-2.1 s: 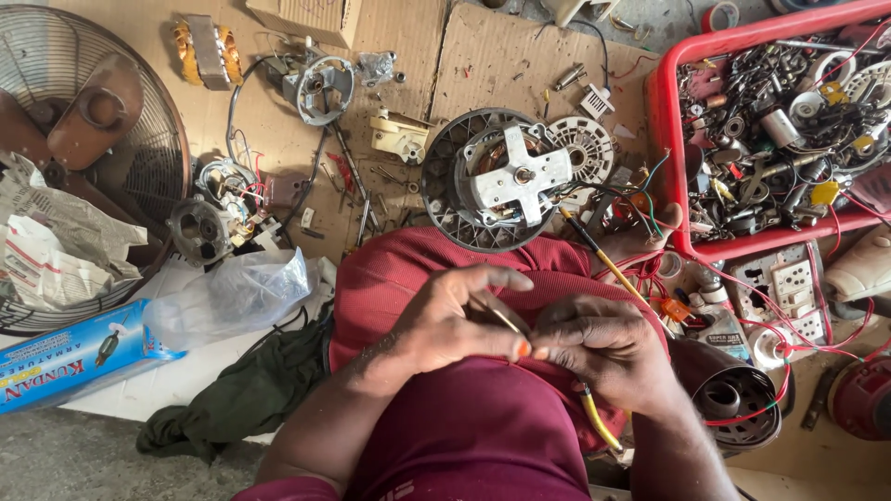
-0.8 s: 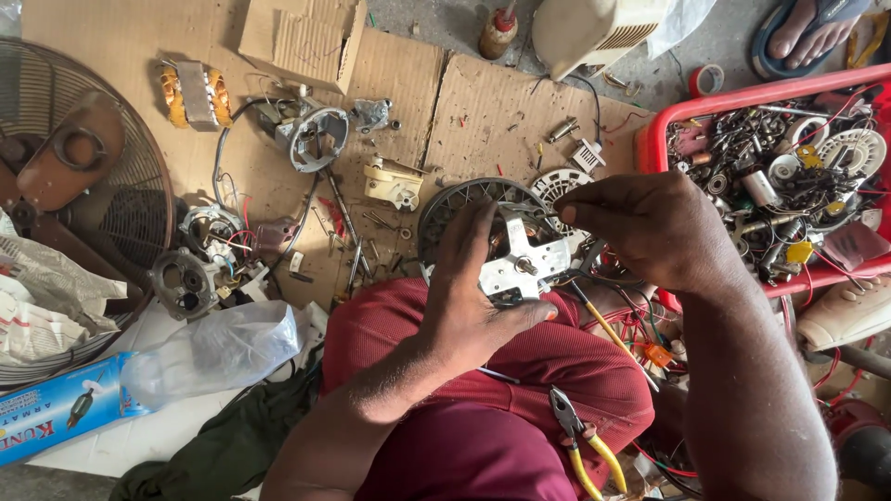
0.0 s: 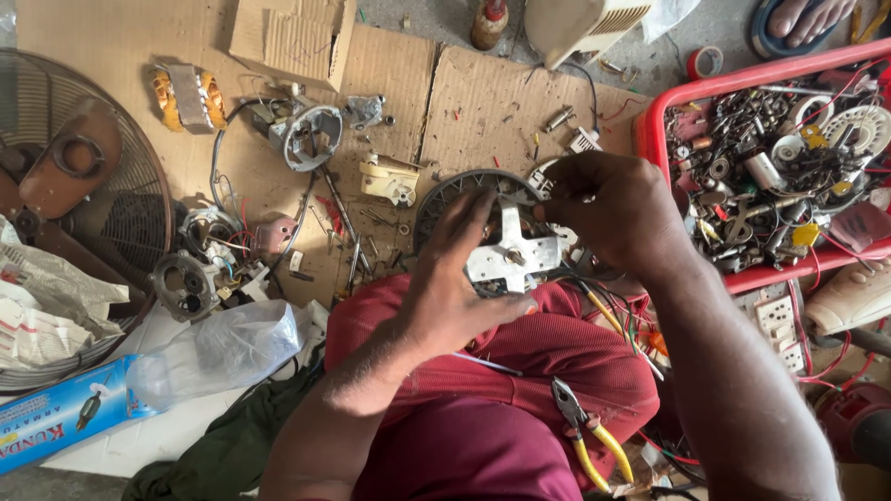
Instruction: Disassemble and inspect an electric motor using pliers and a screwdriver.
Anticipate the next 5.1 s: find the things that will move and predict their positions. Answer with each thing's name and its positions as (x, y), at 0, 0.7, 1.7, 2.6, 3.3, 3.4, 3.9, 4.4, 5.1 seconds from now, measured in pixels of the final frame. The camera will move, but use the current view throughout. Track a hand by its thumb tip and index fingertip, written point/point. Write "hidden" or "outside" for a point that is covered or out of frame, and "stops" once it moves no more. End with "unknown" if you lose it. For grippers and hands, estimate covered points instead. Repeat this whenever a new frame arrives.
long screwdriver with green handle and yellow shaft: (610, 316) (589, 271) (700, 166) (709, 180) (768, 169) (755, 142) (775, 173) (788, 176) (817, 194)
electric motor with cross bracket and round black base: (490, 241) (538, 278) stops
left hand: (529, 303)/(487, 187) (546, 243)/(518, 174) (551, 195)/(570, 172) (546, 189)/(562, 170) (565, 204)/(564, 174) (567, 207)/(563, 173) (569, 201)/(565, 174) (570, 207)/(571, 173) (564, 203)/(562, 169)
right hand: (546, 207)/(555, 178) (612, 282)/(608, 268) (773, 164)/(693, 134) (688, 153)/(722, 151) (665, 176)/(673, 138) (651, 158)/(697, 133) (647, 183)/(702, 148) (676, 191)/(727, 151) (695, 168)/(763, 147)

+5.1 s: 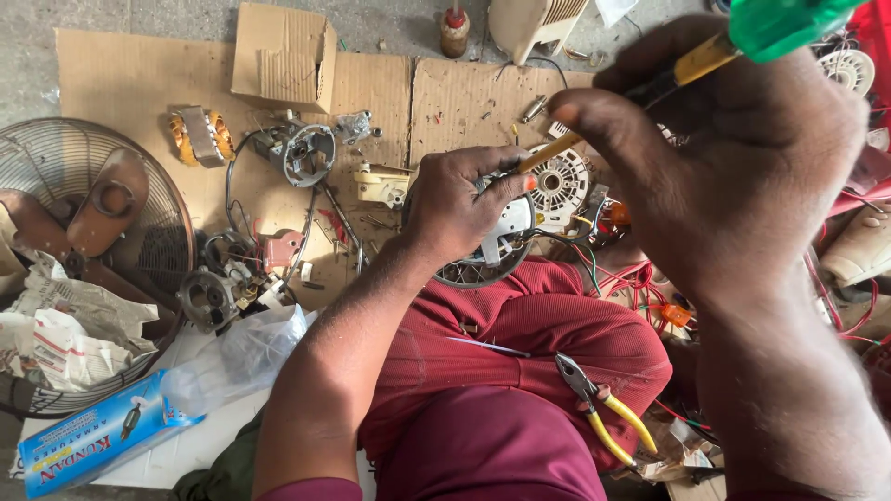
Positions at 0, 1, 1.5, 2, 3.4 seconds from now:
long screwdriver with green handle and yellow shaft: (647, 93) (653, 78) (648, 70) (668, 72) (637, 80)
right hand: (584, 106)/(631, 77) (589, 96)/(650, 41) (620, 73)/(669, 27) (627, 83)/(665, 26) (620, 90)/(619, 35)

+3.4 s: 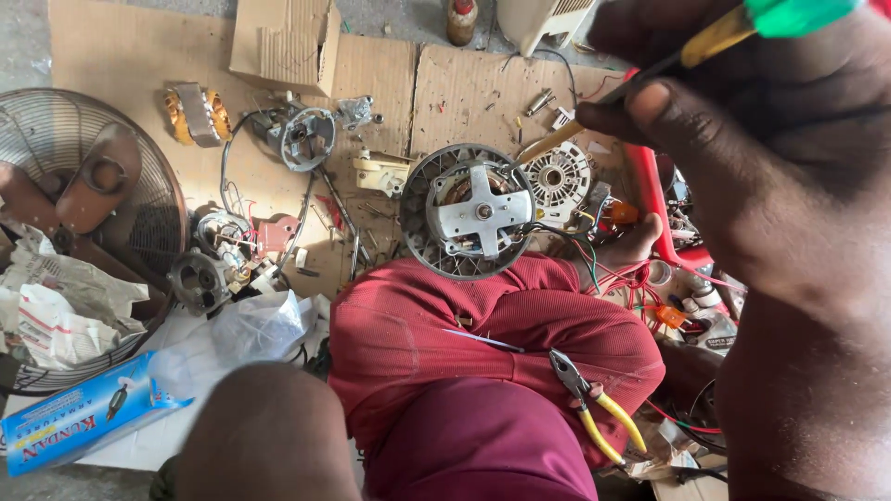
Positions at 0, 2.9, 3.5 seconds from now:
long screwdriver with green handle and yellow shaft: (661, 67) (472, 232) (499, 219)
left hand: (476, 456)/(361, 362) (386, 208)/(395, 191) (397, 233)/(392, 218)

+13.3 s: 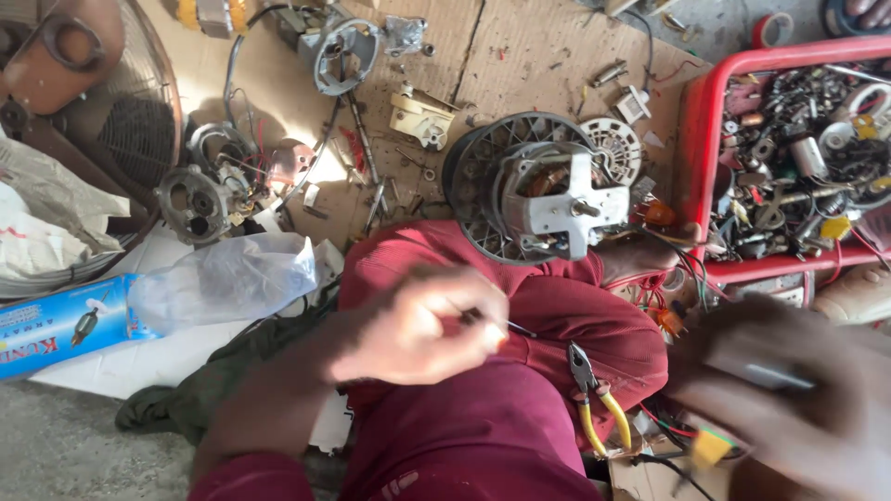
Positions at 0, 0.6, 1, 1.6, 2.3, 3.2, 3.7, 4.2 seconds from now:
long screwdriver with green handle and yellow shaft: hidden (618, 407) (641, 413) (622, 406) (630, 360) (596, 331) (566, 253) (564, 258)
left hand: (489, 328)/(489, 323) (535, 369)/(535, 362) (520, 328)/(518, 320) (546, 360)/(550, 338) (510, 244)/(501, 131) (517, 236)/(507, 136) (518, 233)/(504, 136) (517, 225)/(507, 137)

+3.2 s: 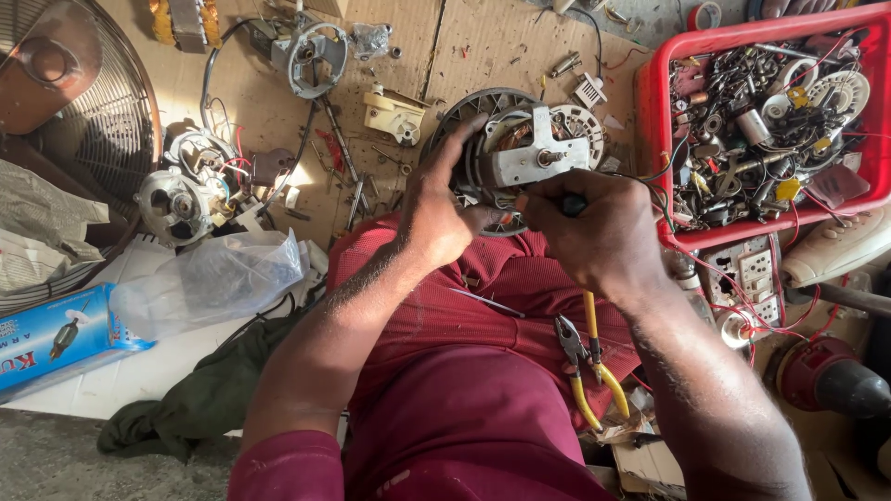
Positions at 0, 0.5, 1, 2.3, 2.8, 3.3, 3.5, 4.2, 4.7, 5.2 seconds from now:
long screwdriver with green handle and yellow shaft: (588, 289) (548, 215) (547, 219) (734, 265) (748, 238) (776, 180) (799, 133) (840, 207) (794, 137) (778, 205)
left hand: (503, 214)/(482, 115) (504, 212)/(479, 117) (502, 204)/(482, 118) (515, 211)/(501, 172) (501, 199)/(503, 179) (568, 186)/(584, 183) (577, 181)/(599, 162) (581, 194)/(591, 168) (580, 210)/(570, 169) (564, 204)/(574, 167)
right hand: (525, 203)/(533, 198) (517, 203)/(516, 182) (514, 203)/(515, 189) (812, 229)/(783, 246) unknown

